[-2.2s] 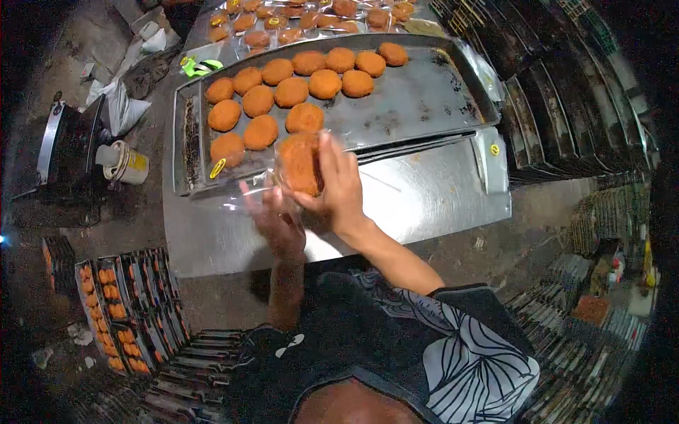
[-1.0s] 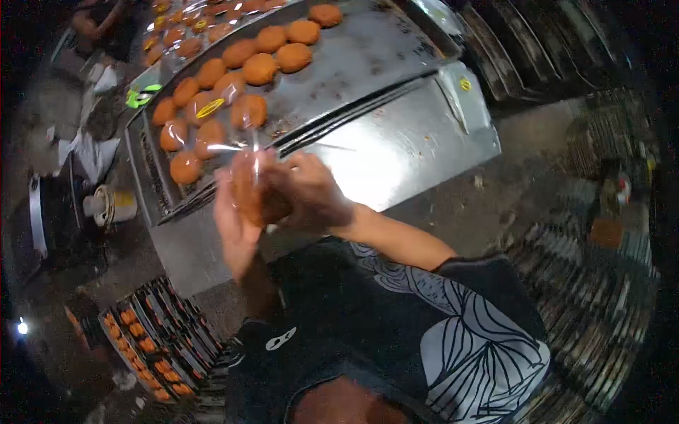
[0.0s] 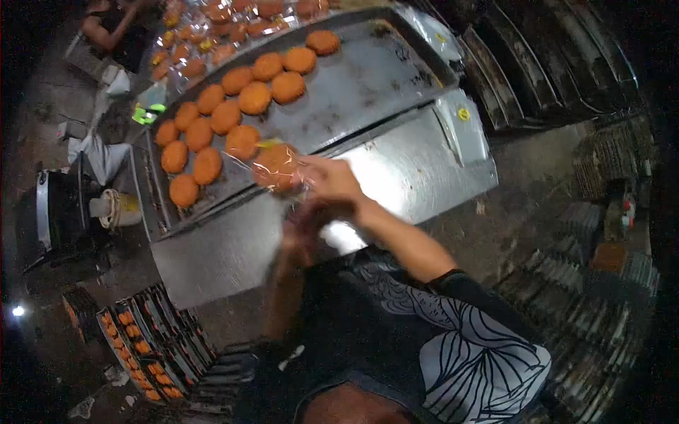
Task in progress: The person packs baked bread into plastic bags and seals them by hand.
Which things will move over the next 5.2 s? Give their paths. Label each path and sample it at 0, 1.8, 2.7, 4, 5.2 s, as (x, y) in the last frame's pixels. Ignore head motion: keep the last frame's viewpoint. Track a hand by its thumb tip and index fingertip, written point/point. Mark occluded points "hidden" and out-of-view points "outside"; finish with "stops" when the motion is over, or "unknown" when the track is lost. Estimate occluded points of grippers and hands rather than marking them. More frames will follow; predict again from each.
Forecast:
round golden bun: (323, 42) (323, 42) (270, 213) (297, 238) hidden
clear bag with yellow label: hidden (231, 156) (212, 197) (281, 229) hidden
left hand: (309, 224)/(316, 204) (229, 161)/(235, 149) (231, 215)/(241, 186) (277, 240)/(289, 212) (355, 223)/(354, 216)
right hand: (299, 168)/(301, 146) (271, 102)/(271, 106) (281, 243)/(281, 209) (299, 257)/(305, 221) (359, 185)/(344, 185)

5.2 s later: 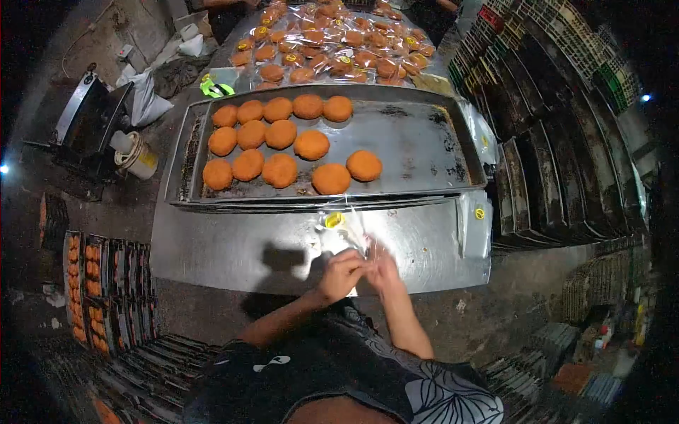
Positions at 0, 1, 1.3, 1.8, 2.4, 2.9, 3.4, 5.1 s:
round golden bun: (279, 171) (282, 190) (312, 207) (322, 224) (341, 224) (287, 203) hidden hidden
clear bag with yellow label: (343, 229) (222, 171) (267, 165) (253, 144) (254, 153) (293, 198) hidden hidden
left hand: (364, 268)/(366, 262) (238, 193)/(237, 170) (257, 177)/(280, 166) (234, 167)/(250, 150) (245, 170)/(252, 167) (288, 215)/(306, 208) (341, 262)/(340, 257) (207, 171)/(219, 167)
right hand: (376, 240)/(364, 235) (272, 213)/(287, 189) (304, 234)/(342, 200) (306, 259)/(329, 252) (322, 266)/(329, 272) (304, 225)/(332, 191) (347, 219)/(351, 200) (270, 165)/(265, 144)

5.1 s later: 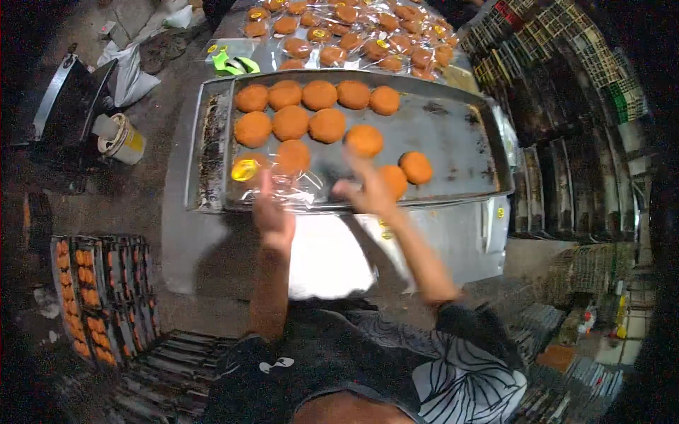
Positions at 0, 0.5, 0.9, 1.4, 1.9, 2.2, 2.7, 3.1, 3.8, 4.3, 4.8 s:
round golden bun: (364, 141) (307, 212) (361, 190) hidden hidden hidden hidden hidden hidden hidden hidden
round golden bun: (389, 181) (389, 181) (389, 181) (389, 181) (389, 181) (385, 183) (386, 231) (392, 224) hidden hidden hidden
clear bag with yellow label: (274, 181) (307, 178) (395, 207) hidden hidden hidden hidden hidden hidden hidden hidden
clear bag with yellow label: hidden hidden hidden (394, 255) (425, 194) (310, 195) (399, 200) (404, 221) hidden hidden hidden
clear bag with yellow label: hidden hidden hidden hidden hidden hidden hidden hidden (427, 274) (413, 278) (314, 201)
left hand: (261, 179)/(275, 172) (302, 197)/(316, 168) (403, 258)/(405, 252) (395, 260)/(392, 258) (416, 251)/(415, 240) (306, 202)/(304, 187) (386, 224)/(375, 195) (407, 251)/(407, 231) (414, 278)/(409, 273) (436, 272)/(434, 268) (313, 210)/(312, 193)
right hand: (349, 175)/(344, 150) (337, 234)/(359, 192) (423, 198)/(424, 193) (405, 278)/(402, 276) (452, 225)/(433, 210) (391, 188)/(397, 170) (410, 236)/(436, 207) (436, 241)/(429, 220) (417, 292)/(417, 288) (429, 272)/(421, 268) (414, 172)/(422, 166)

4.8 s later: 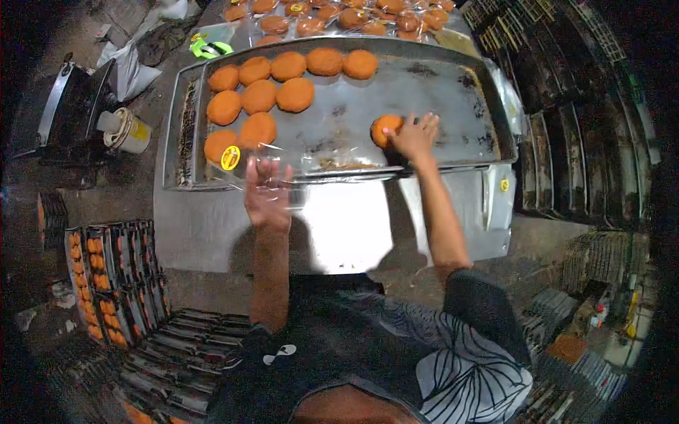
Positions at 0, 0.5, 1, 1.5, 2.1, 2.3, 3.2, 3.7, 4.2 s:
round golden bun: (388, 130) (327, 199) outside hidden hidden hidden hidden hidden hidden
round golden bun: (259, 96) (259, 96) (259, 96) (259, 96) (259, 96) (259, 96) (202, 163) (274, 162) hidden
clear bag with yellow label: (258, 170) (305, 166) outside hidden hidden hidden hidden hidden hidden
clear bag with yellow label: hidden hidden hidden hidden (364, 252) (332, 204) (154, 191) (282, 157) hidden
left hand: (255, 178)/(257, 163) (300, 194)/(302, 164) (334, 227)/(328, 219) (324, 214)/(324, 203) (373, 248)/(369, 246) (361, 230)/(361, 223) (165, 198)/(162, 180) (288, 187)/(310, 180) (352, 229)/(350, 227)
right hand: (384, 134)/(396, 128) (333, 199)/(364, 165) (350, 120)/(358, 97) (360, 264)/(359, 252) (378, 249)/(379, 246) (373, 198)/(353, 192) (216, 179)/(200, 138) (312, 203)/(349, 167) (361, 259)/(359, 254)

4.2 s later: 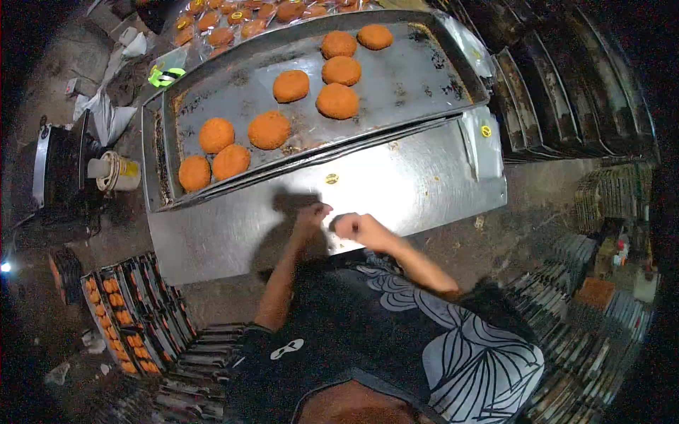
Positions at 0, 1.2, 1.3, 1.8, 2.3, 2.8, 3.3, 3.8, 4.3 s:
round golden bun: (269, 129) (242, 143) (210, 180) (278, 140) hidden hidden hidden hidden hidden
round golden bun: (337, 101) (337, 101) (337, 101) (337, 101) (337, 101) (337, 101) (337, 101) (268, 172) hidden
clear bag with yellow label: (335, 201) (171, 206) (187, 186) (284, 146) hidden hidden hidden hidden hidden
clear bag with yellow label: hidden hidden hidden hidden (324, 198) (366, 219) (246, 153) (223, 160) (310, 106)
left hand: (328, 208)/(328, 207) (162, 211)/(166, 196) (176, 198)/(183, 171) (292, 183)/(306, 179) (329, 205)/(321, 193) (372, 211)/(368, 208) (240, 153)/(244, 144) (236, 163)/(245, 141) (284, 202)/(292, 194)
right hand: (338, 235)/(337, 230) (233, 163)/(229, 131) (215, 199)/(188, 165) (296, 121)/(302, 115) (353, 228)/(352, 221) (377, 217)/(376, 209) (308, 132)/(311, 119) (279, 207)/(273, 151) (303, 73)/(309, 85)

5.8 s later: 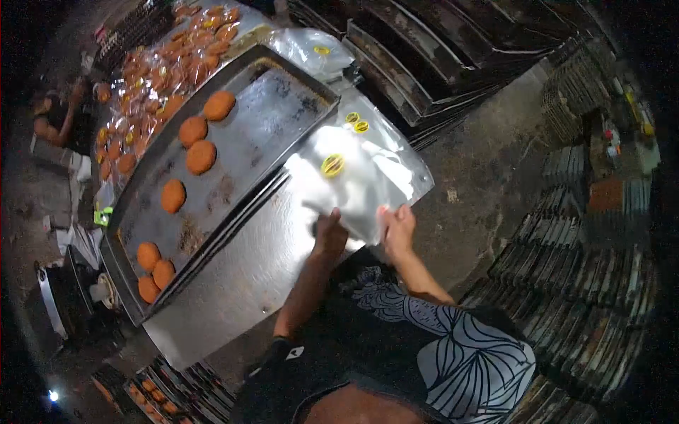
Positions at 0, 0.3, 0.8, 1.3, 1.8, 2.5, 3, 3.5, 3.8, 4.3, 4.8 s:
round golden bun: (201, 157) (201, 157) (201, 157) (201, 157) (192, 163) (213, 225) (120, 118) hidden hidden hidden hidden
round golden bun: (219, 106) (219, 106) (219, 106) (219, 106) (219, 106) (219, 106) (219, 106) (219, 106) (215, 107) (182, 246) (128, 108)
clear bag with yellow label: hidden hidden hidden (247, 234) (160, 280) (222, 221) (121, 118) hidden hidden hidden hidden
clear bag with yellow label: hidden hidden hidden hidden hidden hidden hidden (207, 199) (148, 238) (133, 246) (109, 122)
stack of clear plastic bags: (348, 189) (300, 238) (297, 231) (292, 244) (292, 244) (292, 244) (273, 254) (225, 255) (225, 255) (225, 255) (263, 254)
left hand: (337, 217)/(331, 201) (280, 249)/(264, 240) (284, 257)/(288, 253) (255, 255)/(248, 245) (140, 295)/(142, 283) (243, 266)/(239, 253) (264, 269)/(269, 263) (242, 238)/(237, 232) (144, 239)/(149, 229) (142, 256)/(142, 234) (282, 263)/(273, 248)
right hand: (384, 209)/(390, 202) (310, 237)/(306, 231) (294, 276)/(296, 270) (251, 225)/(246, 219) (182, 191)/(174, 178) (184, 213)/(187, 209) (265, 282)/(268, 274) (245, 201)/(228, 200) (205, 140)/(194, 129) (169, 258)/(152, 223) (163, 162)/(166, 156)

